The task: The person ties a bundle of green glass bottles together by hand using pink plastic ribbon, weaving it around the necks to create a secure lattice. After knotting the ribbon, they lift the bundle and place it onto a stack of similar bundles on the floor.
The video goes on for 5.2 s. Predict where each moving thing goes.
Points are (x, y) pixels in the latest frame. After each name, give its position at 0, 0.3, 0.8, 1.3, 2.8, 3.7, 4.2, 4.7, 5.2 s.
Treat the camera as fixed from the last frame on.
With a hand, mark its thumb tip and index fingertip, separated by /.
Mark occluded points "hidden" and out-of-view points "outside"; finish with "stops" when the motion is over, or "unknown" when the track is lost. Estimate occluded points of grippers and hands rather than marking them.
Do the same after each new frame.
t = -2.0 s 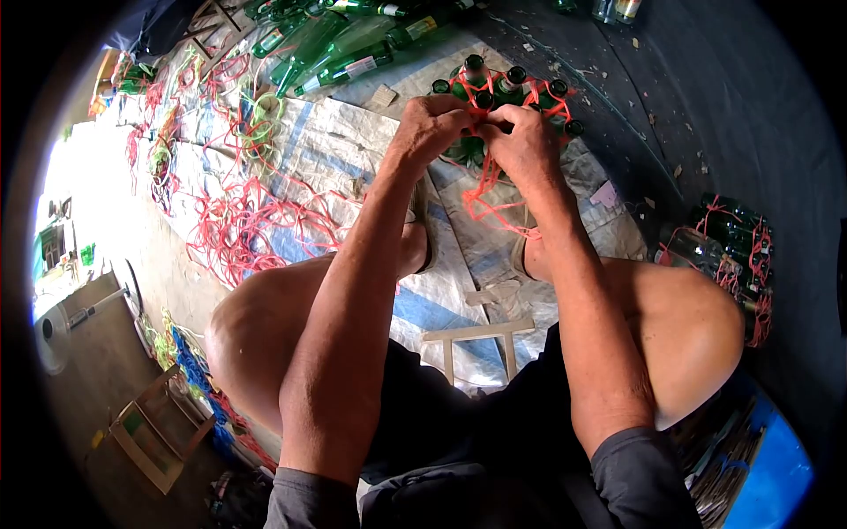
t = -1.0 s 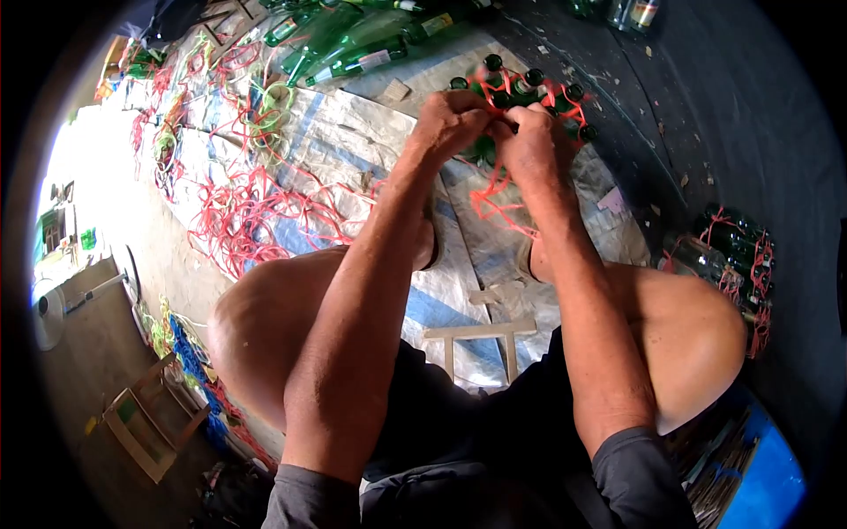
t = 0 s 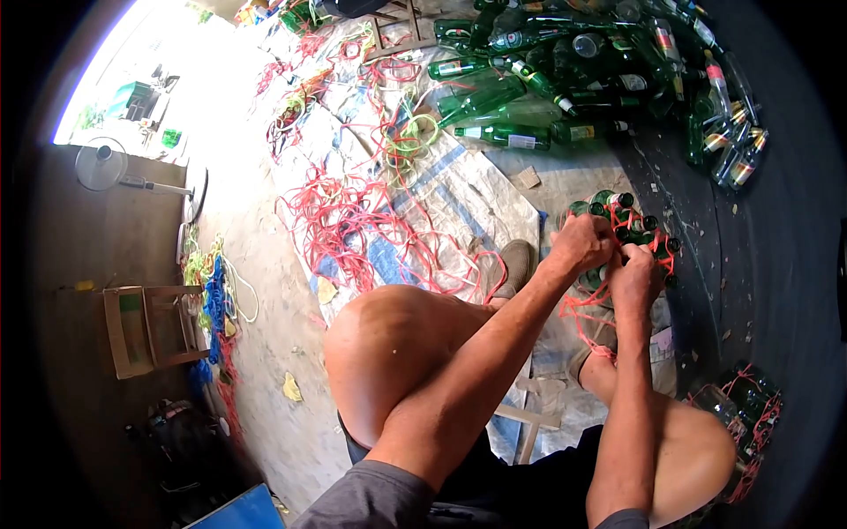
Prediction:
pink plastic ribbon: (590, 291) (588, 299) (589, 302) (592, 302) (603, 274) (599, 270) (594, 278) (635, 310) (656, 356)
left hand: (603, 242)/(608, 240) (604, 241)/(608, 238) (602, 240)/(607, 239) (606, 242)/(613, 241) (610, 244)/(613, 241) (612, 242)/(612, 238) (622, 199)/(625, 189) (763, 238)/(757, 209) (722, 225)/(715, 207)
right hand: (615, 248)/(621, 254) (613, 250)/(620, 252) (619, 255)/(623, 257) (619, 261)/(624, 262) (587, 299)/(588, 303) (579, 303)/(580, 305) (577, 322)/(580, 319) (612, 364)/(613, 354) (703, 467)/(727, 458)

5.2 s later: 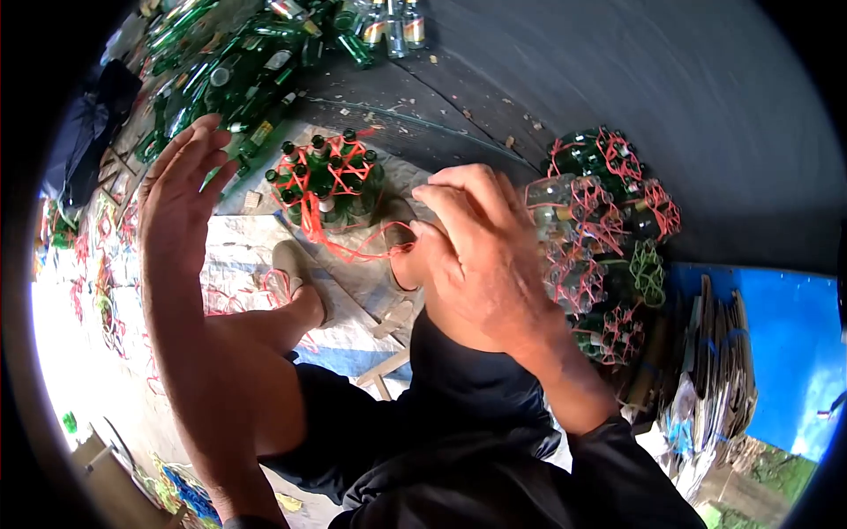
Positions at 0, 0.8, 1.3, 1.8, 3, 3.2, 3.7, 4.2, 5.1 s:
pink plastic ribbon: (315, 222) (315, 222) (315, 222) (315, 222) (315, 222) (315, 222) (315, 222) (319, 230) (264, 206)
left hand: (196, 133)/(213, 120) (243, 111)/(256, 99) (251, 107)/(267, 93) (261, 103)/(278, 88) (257, 106)/(281, 87) (259, 94)/(272, 82) (208, 84)/(225, 75) (112, 145)/(125, 125) (122, 129)/(132, 116)
right hand: (426, 232)/(431, 199) (386, 286)/(398, 252) (364, 302)/(378, 280) (408, 314)/(416, 301) (446, 278)/(485, 216) (447, 272)/(469, 220) (404, 230)/(406, 220) (381, 252)/(376, 222) (343, 164)/(346, 172)

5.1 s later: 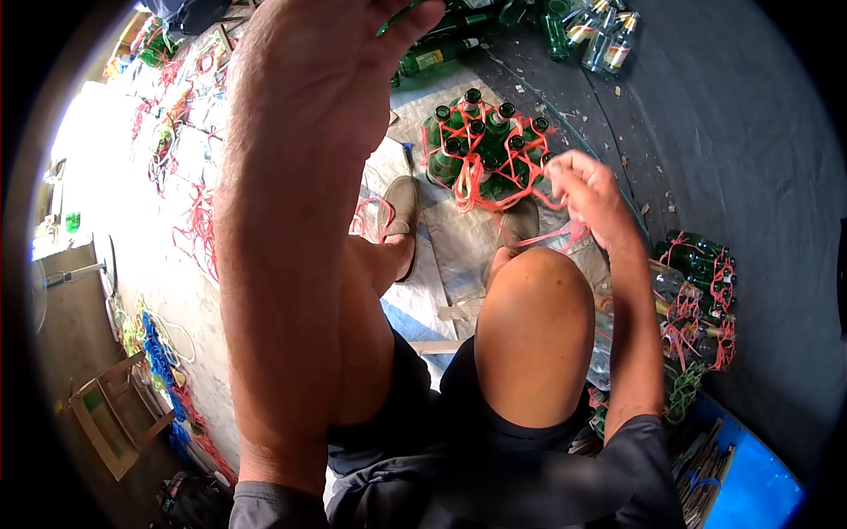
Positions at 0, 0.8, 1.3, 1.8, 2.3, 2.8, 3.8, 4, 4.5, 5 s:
pink plastic ribbon: (529, 192) (530, 150) (590, 163) (665, 194) (645, 206) (660, 194) (631, 125) (633, 116) (593, 111) (538, 109)
left hand: outside outside (553, 128)/(588, 93) (599, 196)/(608, 170) (587, 175)/(581, 173) (581, 156)/(565, 156) (631, 146)/(633, 153) (620, 128)/(623, 140) (577, 82)/(575, 95) (544, 91)/(541, 105)
right hand: (552, 165)/(545, 171) (527, 80)/(524, 85) (601, 100)/(580, 103) (688, 155)/(664, 136) (627, 233)/(628, 219) (652, 229)/(634, 231) (686, 77)/(668, 62) (679, 90)/(660, 78) (603, 122)/(591, 117) (542, 112)/(546, 96)

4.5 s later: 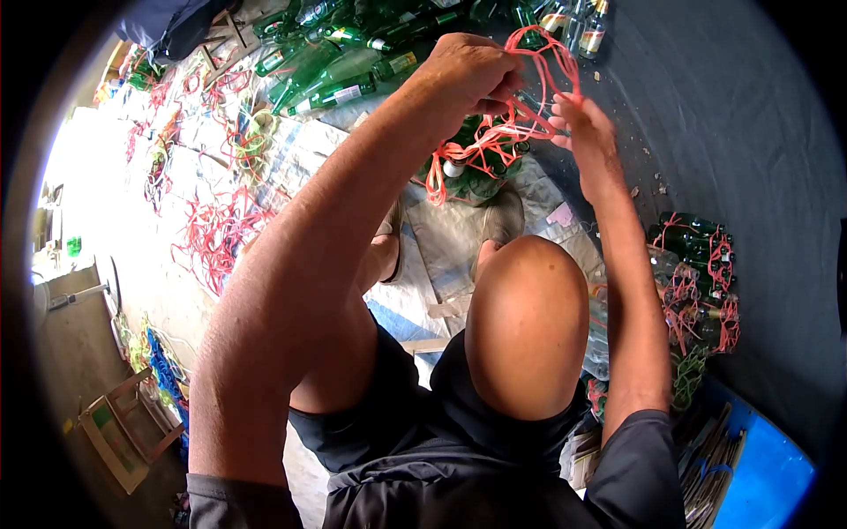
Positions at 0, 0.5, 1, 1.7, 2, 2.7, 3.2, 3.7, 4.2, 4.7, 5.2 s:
bundle of green glass bottles: (474, 153) (474, 153) (474, 153) (474, 153) (474, 153) (474, 153) (474, 153) (448, 126) (432, 110) (463, 90) (466, 95)
pink plastic ribbon: (540, 86) (490, 93) (476, 132) (473, 140) (466, 156) (460, 171) (473, 175) (457, 176) (443, 176) (442, 167) (446, 160)
left hand: (523, 60)/(522, 74) (495, 76)/(495, 90) (456, 86)/(448, 89) (430, 66)/(425, 64) (433, 54)/(434, 55) (434, 73)/(430, 76) (428, 74)/(428, 69) (407, 133)/(424, 114) (376, 206)/(379, 207) (403, 220)/(398, 219) (403, 215)/(397, 218)
right hand: (562, 100)/(553, 97) (498, 97)/(505, 82) (499, 130)/(494, 129) (500, 136)/(495, 121) (489, 149)/(481, 123) (484, 148)/(466, 123) (458, 138)/(425, 114) (467, 133)/(432, 115) (466, 143)/(428, 123) (457, 133)/(438, 120) (461, 131)/(448, 120)

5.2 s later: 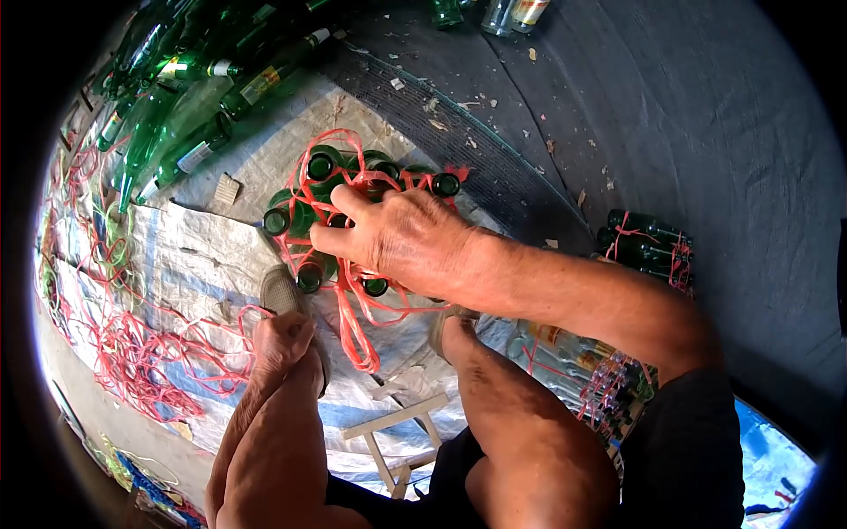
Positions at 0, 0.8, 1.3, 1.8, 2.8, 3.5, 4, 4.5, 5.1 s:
bundle of green glass bottles: (360, 218) (425, 184) (566, 143) (623, 161) (619, 172) stops
pink plastic ribbon: (352, 311) (435, 247) (589, 164) (655, 179) (655, 189) (667, 183) (654, 186) stops
right hand: (361, 240)/(335, 229) (466, 198)/(421, 173) (617, 151)/(595, 113) (676, 175)/(656, 143) (667, 183)/(653, 154) (689, 177)/(693, 159) (669, 168)/(679, 157) (673, 162)/(674, 159) (679, 155)/(679, 156)

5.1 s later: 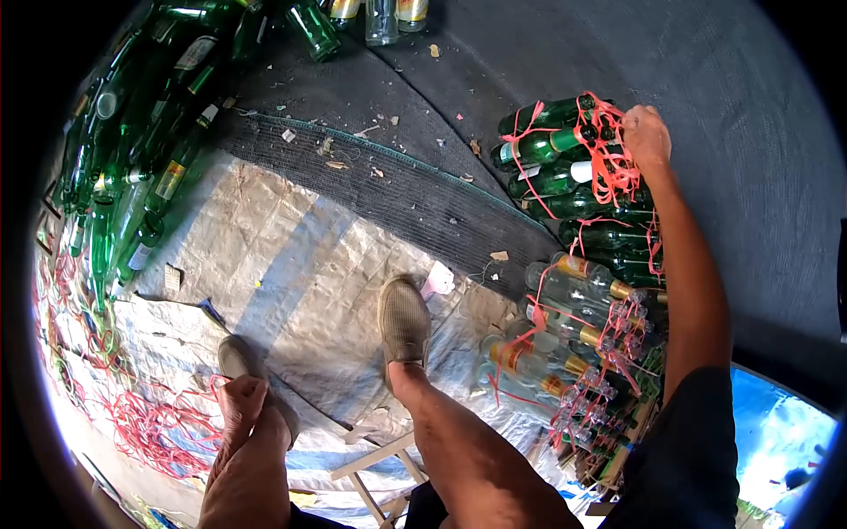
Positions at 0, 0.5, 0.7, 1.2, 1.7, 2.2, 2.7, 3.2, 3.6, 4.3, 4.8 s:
pink plastic ribbon: (611, 159) (665, 154) (666, 167) (666, 185) (655, 193) (651, 210) (650, 211) (639, 215) (636, 211) (643, 200) (629, 205)
right hand: (629, 115)/(630, 116) (703, 154)/(699, 149) (701, 178)/(698, 174) (699, 204)/(698, 198) (673, 208)/(669, 205) (670, 243)/(665, 239) (675, 246)/(673, 242) (681, 264)/(683, 260) (640, 244)/(671, 228) (668, 215)/(665, 217) (644, 213)/(628, 218)

